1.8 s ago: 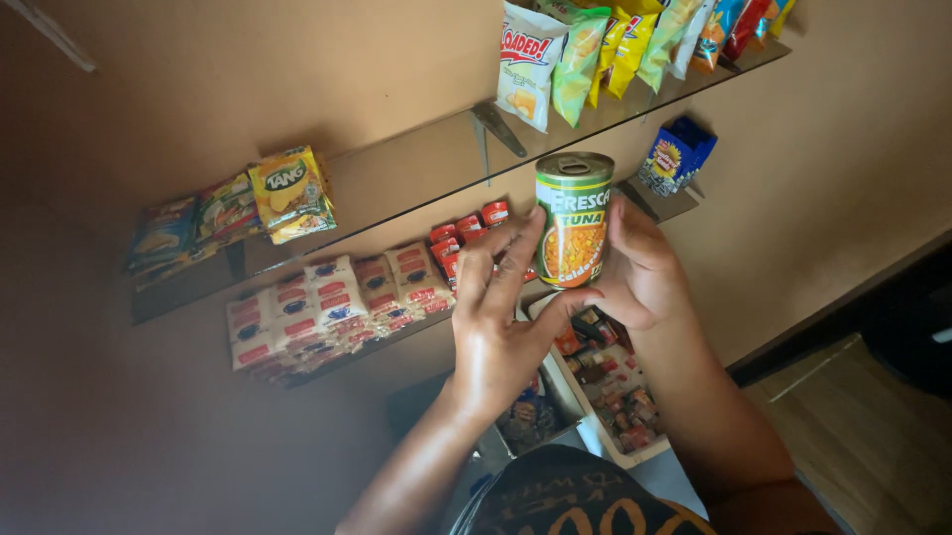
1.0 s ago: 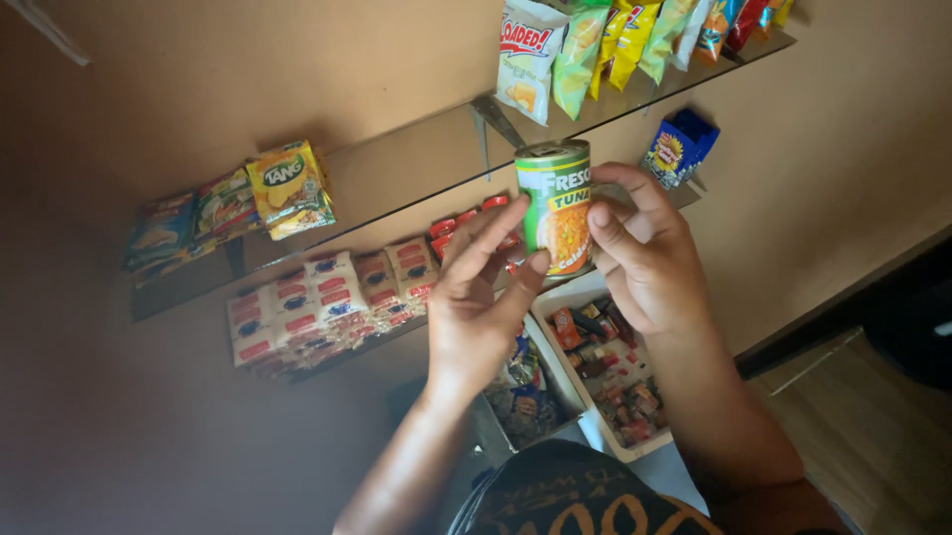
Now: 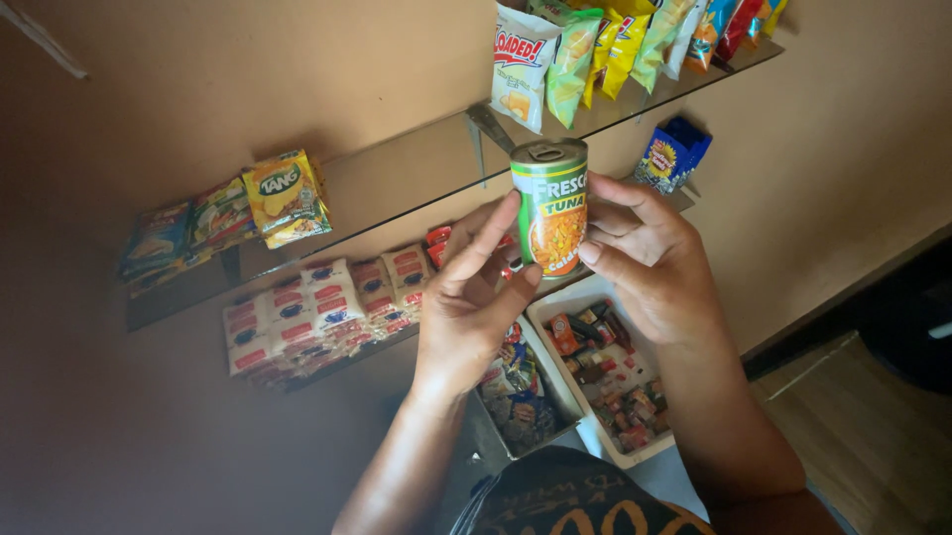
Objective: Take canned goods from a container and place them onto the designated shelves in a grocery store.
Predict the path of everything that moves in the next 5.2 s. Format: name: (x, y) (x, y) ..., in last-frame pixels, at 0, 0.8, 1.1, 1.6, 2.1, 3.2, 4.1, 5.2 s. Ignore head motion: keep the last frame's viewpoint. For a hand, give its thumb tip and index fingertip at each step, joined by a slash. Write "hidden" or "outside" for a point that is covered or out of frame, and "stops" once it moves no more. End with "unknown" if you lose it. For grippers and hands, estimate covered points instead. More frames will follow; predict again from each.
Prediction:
green Fresca tuna can: (550, 208) (552, 222) (551, 235) (548, 250) (549, 273) (560, 285) (550, 284) (551, 284)
left hand: (538, 278)/(515, 199) (553, 291)/(526, 216) (554, 293)/(512, 218) (558, 289)/(520, 234) (544, 312)/(524, 250) (525, 304)/(515, 246) (511, 291)/(530, 266) (510, 293)/(525, 266)
right hand: (588, 253)/(593, 184) (583, 263)/(586, 198) (586, 255)/(560, 220) (571, 269)/(589, 203) (581, 280)/(583, 235) (610, 271)/(555, 250) (593, 262)/(558, 267) (591, 263)/(566, 265)

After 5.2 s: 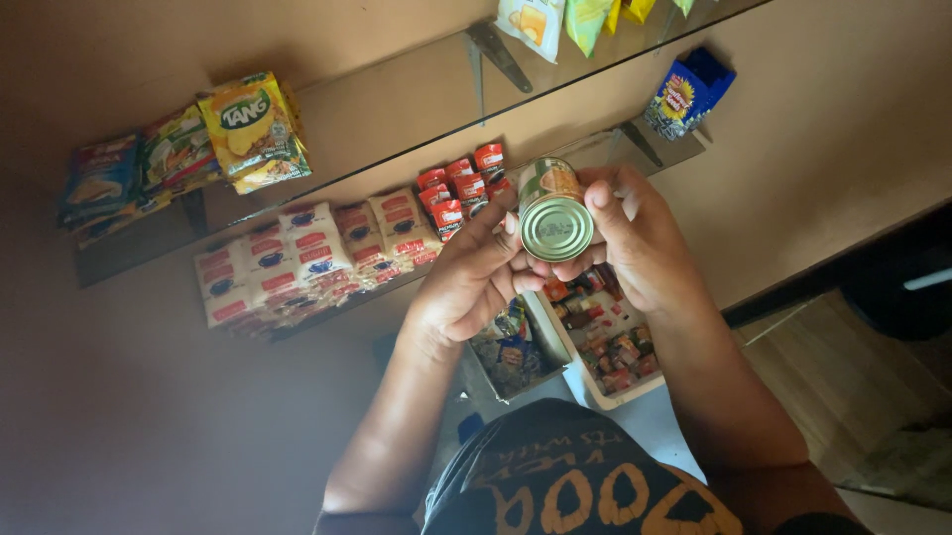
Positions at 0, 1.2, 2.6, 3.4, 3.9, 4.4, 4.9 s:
green Fresca tuna can: (553, 210) (567, 268) (468, 159) outside outside outside outside
left hand: (506, 222)/(523, 187) (548, 301)/(531, 227) (467, 265)/(414, 166) outside outside outside outside
right hand: (602, 186)/(571, 185) (555, 312)/(556, 218) (490, 221)/(484, 82) unknown

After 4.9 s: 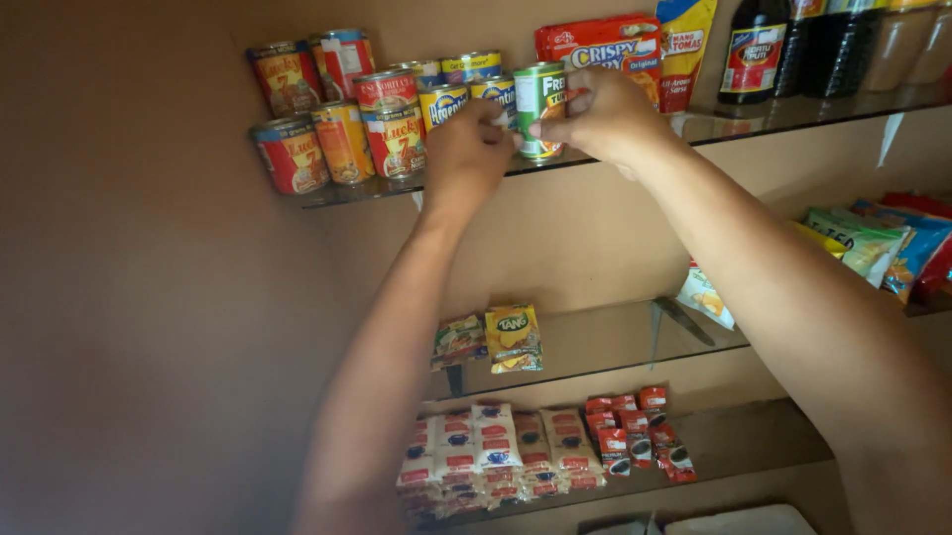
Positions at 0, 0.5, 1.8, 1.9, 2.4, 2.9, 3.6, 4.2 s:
red and yellow Lucky 7 can: hidden hidden hidden hidden hidden outside outside (758, 449)
left hand: (514, 136)/(498, 110) (483, 142)/(472, 129) (695, 261)/(688, 267) (730, 308)/(727, 313) (781, 517)/(777, 512) outside outside (768, 470)/(750, 430)
right hand: (535, 132)/(547, 102) (564, 158)/(585, 111) (830, 315)/(826, 310) (830, 358)/(826, 352) outside outside outside (785, 454)/(775, 429)

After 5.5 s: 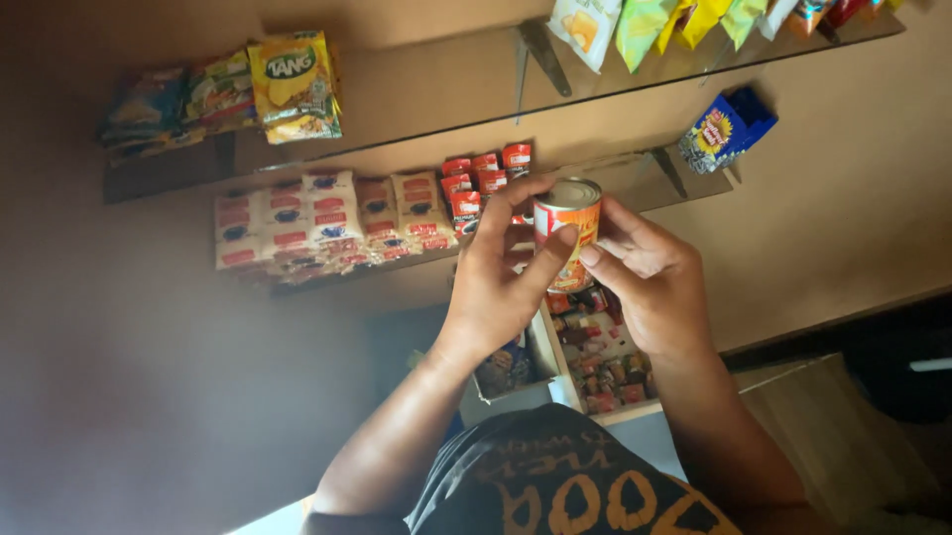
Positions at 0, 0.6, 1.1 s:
red and yellow Lucky 7 can: (567, 235) (589, 222) (595, 225)
right hand: (589, 254)/(598, 196) (629, 230)/(604, 180) (635, 235)/(633, 197)

